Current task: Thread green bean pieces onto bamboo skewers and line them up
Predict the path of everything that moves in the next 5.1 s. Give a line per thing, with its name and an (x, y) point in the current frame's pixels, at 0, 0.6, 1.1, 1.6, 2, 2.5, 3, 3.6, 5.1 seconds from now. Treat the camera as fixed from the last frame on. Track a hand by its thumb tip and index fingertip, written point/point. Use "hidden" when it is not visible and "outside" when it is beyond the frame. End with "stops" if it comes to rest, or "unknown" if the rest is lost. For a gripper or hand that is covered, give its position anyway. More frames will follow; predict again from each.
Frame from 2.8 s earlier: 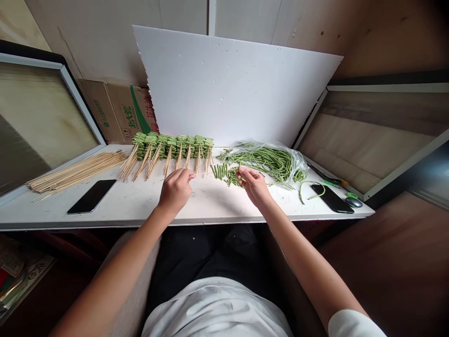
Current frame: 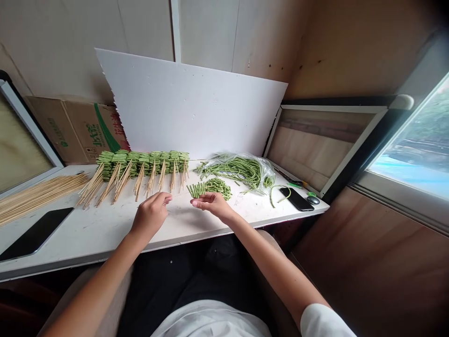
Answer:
bamboo skewer with green bean pieces: (196, 190) (185, 197) (179, 201) (180, 203) (181, 204) (181, 204) (180, 204) (154, 208) (154, 208)
long green bean: hidden hidden hidden (244, 164) (246, 146) (251, 128) (240, 117) (215, 89) (156, 194)
left hand: (160, 202)/(171, 201) (157, 206)/(162, 209) (153, 210)/(156, 213) (153, 211)/(158, 214) (152, 213)/(158, 215) (153, 213)/(158, 214) (153, 212)/(158, 215) (138, 205)/(142, 204) (166, 189)/(170, 197)
right hand: (194, 204)/(194, 200) (234, 177)/(232, 178) (228, 177)/(229, 178) (234, 157)/(233, 159) (242, 134)/(239, 134) (253, 117)/(253, 117) unknown

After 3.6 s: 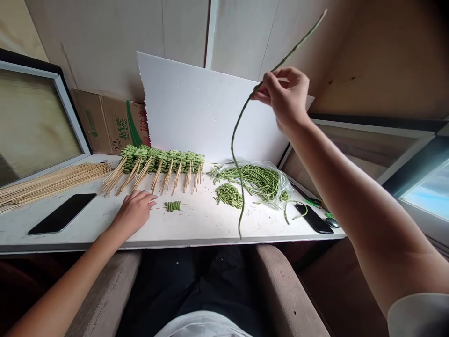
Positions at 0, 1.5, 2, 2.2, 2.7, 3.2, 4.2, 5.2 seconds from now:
long green bean: (249, 98) (174, 193) (172, 194) (172, 194) (179, 188) (192, 194) (159, 199) (158, 200)
left hand: (155, 201)/(158, 201) (184, 190)/(185, 197) (185, 191)/(186, 199) (184, 190)/(185, 198) (189, 186)/(191, 191) (190, 195)/(193, 201) (209, 205)/(207, 210) (209, 205)/(208, 204)
right hand: (263, 74)/(271, 78) (239, 180)/(240, 180) unknown

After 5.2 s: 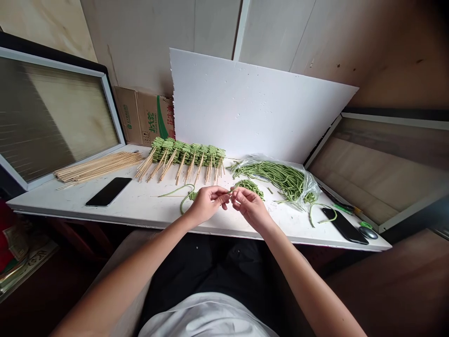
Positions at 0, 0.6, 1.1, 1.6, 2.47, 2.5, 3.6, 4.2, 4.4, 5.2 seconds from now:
left hand: (234, 196)/(232, 196) (233, 200)/(232, 203) (230, 201)/(230, 210) (236, 202)/(232, 211) (233, 200)/(234, 200) (233, 201)/(234, 201) (222, 190)/(228, 189) (229, 197)/(227, 184) (234, 201)/(231, 186) (232, 199)/(233, 200)
right hand: (236, 192)/(234, 196) (232, 205)/(239, 206) (233, 202)/(235, 201) (235, 199)/(238, 199) (237, 197)/(232, 200) (238, 197)/(233, 200) (252, 180)/(250, 181) (252, 188)/(247, 179) (233, 202)/(232, 196) (233, 198)/(234, 199)

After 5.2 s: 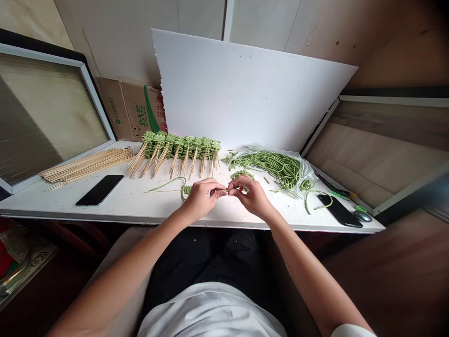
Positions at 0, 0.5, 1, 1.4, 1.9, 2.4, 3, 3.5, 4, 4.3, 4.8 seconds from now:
left hand: (226, 191)/(227, 192) (223, 198)/(228, 203) (226, 190)/(227, 192) (221, 194)/(225, 202) (216, 181)/(224, 182) (224, 192)/(227, 184) (224, 192)/(227, 195) (210, 189)/(215, 195) (217, 185)/(219, 187) (214, 186)/(219, 181) (220, 195)/(221, 191)
right hand: (227, 189)/(228, 191) (226, 198)/(227, 201) (228, 190)/(228, 192) (224, 196)/(226, 198) (227, 195)/(230, 193) (225, 195)/(225, 188) (228, 194)/(229, 193) (237, 189)/(238, 190) (229, 191)/(231, 197) (237, 182)/(232, 193) (227, 189)/(227, 189)

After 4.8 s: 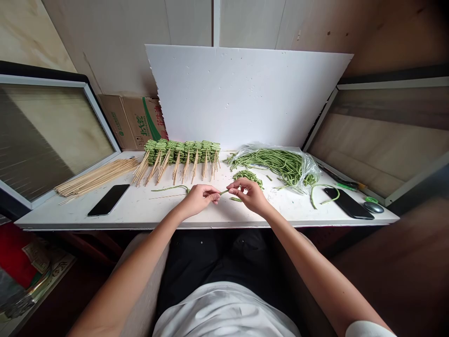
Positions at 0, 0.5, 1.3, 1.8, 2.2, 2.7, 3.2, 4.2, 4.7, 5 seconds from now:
long green bean: (182, 187) (181, 181) (177, 184) (178, 185) (178, 188) (165, 209) (158, 200) (167, 205) (169, 205) (171, 205)
left hand: (221, 196)/(222, 192) (222, 194)/(223, 193) (215, 187)/(215, 190) (214, 189)/(220, 188) (220, 194)/(222, 187) (221, 195)/(223, 195) (209, 186)/(210, 188) (217, 192)/(222, 181) (219, 190)/(221, 192) (222, 192)/(223, 194)
right hand: (228, 190)/(227, 189) (225, 195)/(226, 193) (230, 192)/(233, 194) (238, 182)/(234, 193) (224, 191)/(223, 192) (223, 195)/(224, 195) (224, 193)/(226, 194) (230, 187)/(227, 192) (228, 186)/(228, 186) (223, 193)/(224, 193)

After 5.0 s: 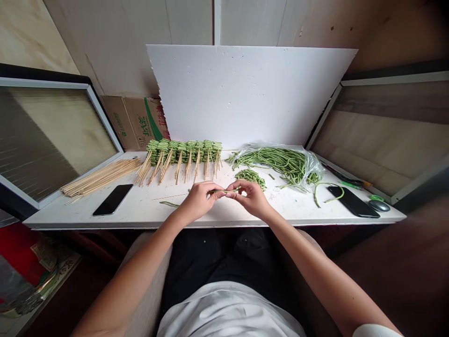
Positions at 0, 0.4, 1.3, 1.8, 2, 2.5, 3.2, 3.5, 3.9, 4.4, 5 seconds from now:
long green bean: (174, 205) (174, 204) (189, 185) (197, 187) (198, 187) (210, 190) (208, 193) (209, 196) (193, 186) (178, 223) (204, 191)
left hand: (225, 192)/(226, 194) (222, 191)/(223, 196) (207, 185)/(210, 188) (212, 183)/(214, 185) (212, 184)/(214, 187) (220, 190)/(223, 191) (222, 192)/(221, 193) (219, 196)/(222, 201) (208, 187)/(208, 190) (211, 189)/(211, 191) (216, 190)/(222, 186)
right hand: (226, 193)/(227, 192) (225, 195)/(228, 194) (232, 201)/(232, 202) (238, 189)/(239, 192) (238, 187)/(239, 195) (225, 193)/(224, 179) (223, 194)/(224, 191) (223, 196)/(225, 199) (225, 196)/(227, 196) (240, 185)/(239, 194) (230, 188)/(228, 188)

